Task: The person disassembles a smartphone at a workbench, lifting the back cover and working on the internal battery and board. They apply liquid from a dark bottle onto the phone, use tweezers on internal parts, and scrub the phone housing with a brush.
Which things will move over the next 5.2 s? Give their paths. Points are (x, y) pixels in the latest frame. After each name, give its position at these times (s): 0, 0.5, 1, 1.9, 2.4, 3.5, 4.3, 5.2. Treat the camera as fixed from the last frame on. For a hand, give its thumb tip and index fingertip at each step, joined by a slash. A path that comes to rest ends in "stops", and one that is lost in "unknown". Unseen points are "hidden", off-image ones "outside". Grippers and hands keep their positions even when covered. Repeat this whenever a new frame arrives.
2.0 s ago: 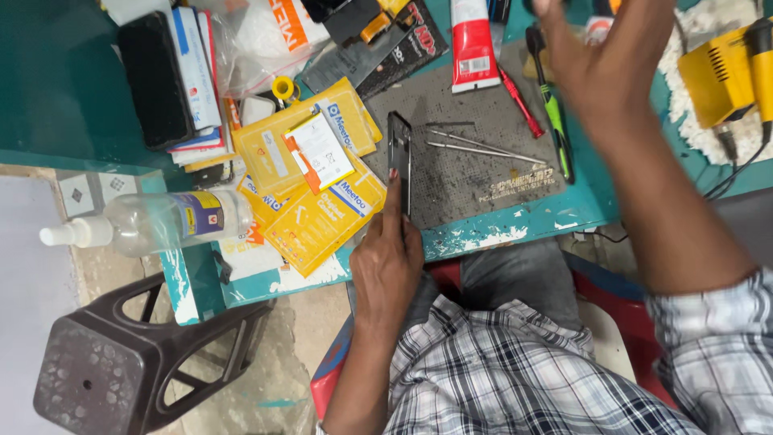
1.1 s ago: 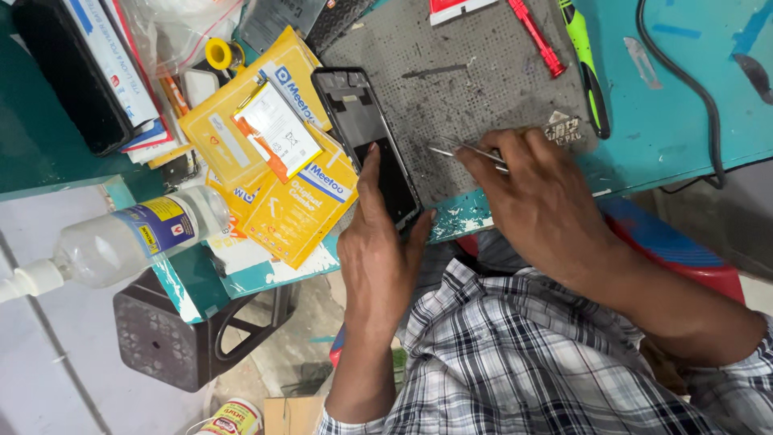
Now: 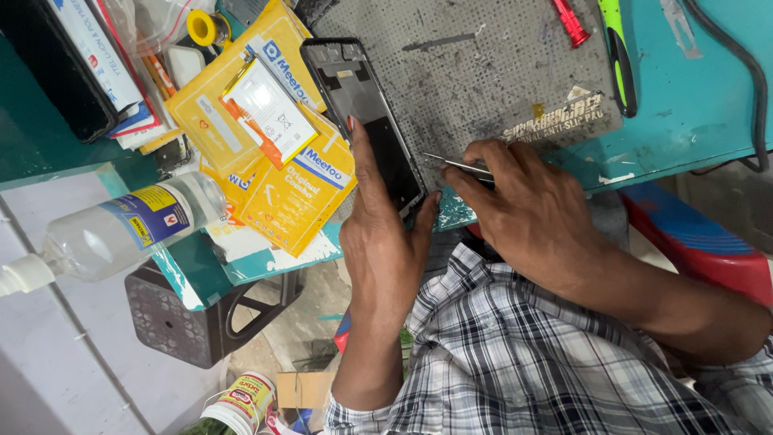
metal tweezers: (483, 173) (486, 171) (477, 136) (465, 144) (434, 71) (506, 196) stops
right hand: (479, 221)/(454, 170) (486, 196)/(458, 167) (451, 157)/(434, 123) (452, 173)/(435, 138) (417, 95)/(401, 63) (482, 214)/(460, 186) (482, 220)/(461, 189) (478, 212)/(466, 190)

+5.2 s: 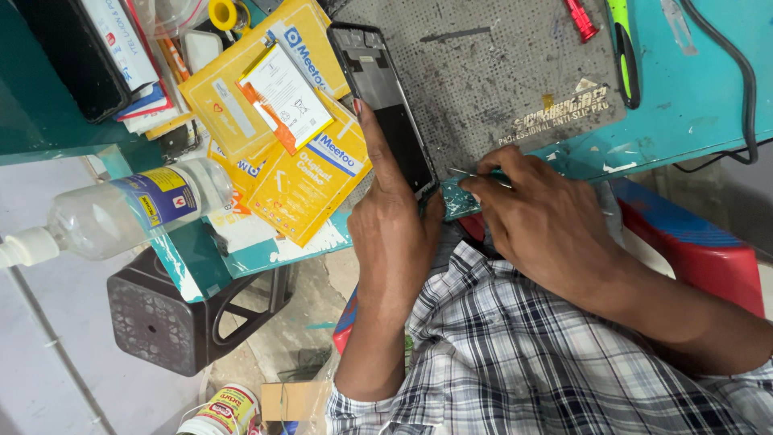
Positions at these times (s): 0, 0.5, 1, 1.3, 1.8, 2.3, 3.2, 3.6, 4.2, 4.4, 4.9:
black smartphone housing: (385, 109) (386, 106) (383, 107) (381, 108) (383, 108) (385, 109) (386, 109) (386, 109) (386, 107) (384, 104) (375, 96)
metal tweezers: (512, 187) (511, 187) (513, 188) (518, 190) (506, 180) (512, 189) (457, 54) (457, 54) (517, 194) (508, 194) (478, 119)
green and black toothbrush: (618, 11) (618, 11) (618, 11) (618, 11) (618, 11) (618, 11) (618, 11) (618, 11) (618, 11) (618, 11) outside
left hand: (435, 196)/(349, 114) (434, 194)/(351, 112) (434, 195)/(348, 114) (429, 197)/(347, 113) (429, 194)/(350, 115) (437, 190)/(350, 115) (439, 188)/(351, 112) (438, 188)/(352, 112) (439, 186)/(348, 112) (439, 186)/(346, 107) (401, 147)/(333, 105)
right hand: (483, 205)/(472, 183) (482, 204)/(473, 183) (482, 204)/(473, 183) (485, 211)/(467, 179) (472, 207)/(457, 171) (471, 201)/(459, 171) (429, 73)/(407, 40) (428, 70)/(408, 41) (478, 200)/(458, 171) (483, 204)/(464, 182) (522, 33)/(541, 7)

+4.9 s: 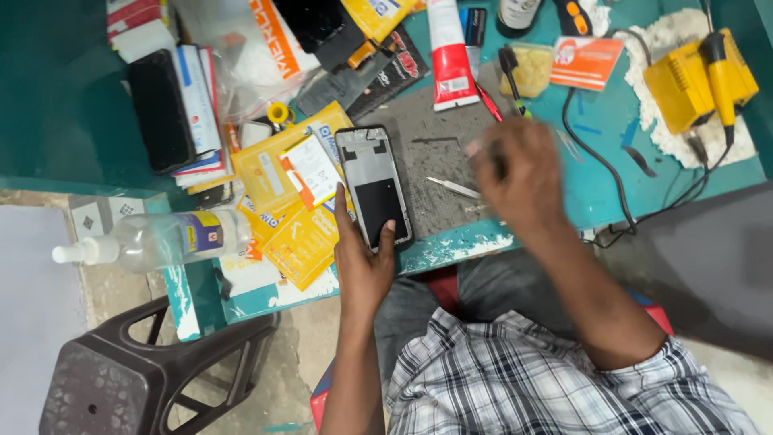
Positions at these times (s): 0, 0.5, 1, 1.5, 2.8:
black smartphone housing: (373, 185) (370, 199) (361, 197) (369, 189) (340, 172)
green and black toothbrush: (517, 127) (462, 164) (408, 179) (394, 180) (423, 188)
left hand: (390, 224)/(340, 189) (396, 252)/(356, 217) (399, 248)/(361, 221) (405, 243)/(369, 216) (393, 222)/(347, 196)
right hand: (477, 151)/(489, 137) (473, 149)/(462, 128) (422, 153)/(421, 142) (424, 149)/(418, 136) (459, 152)/(460, 139)

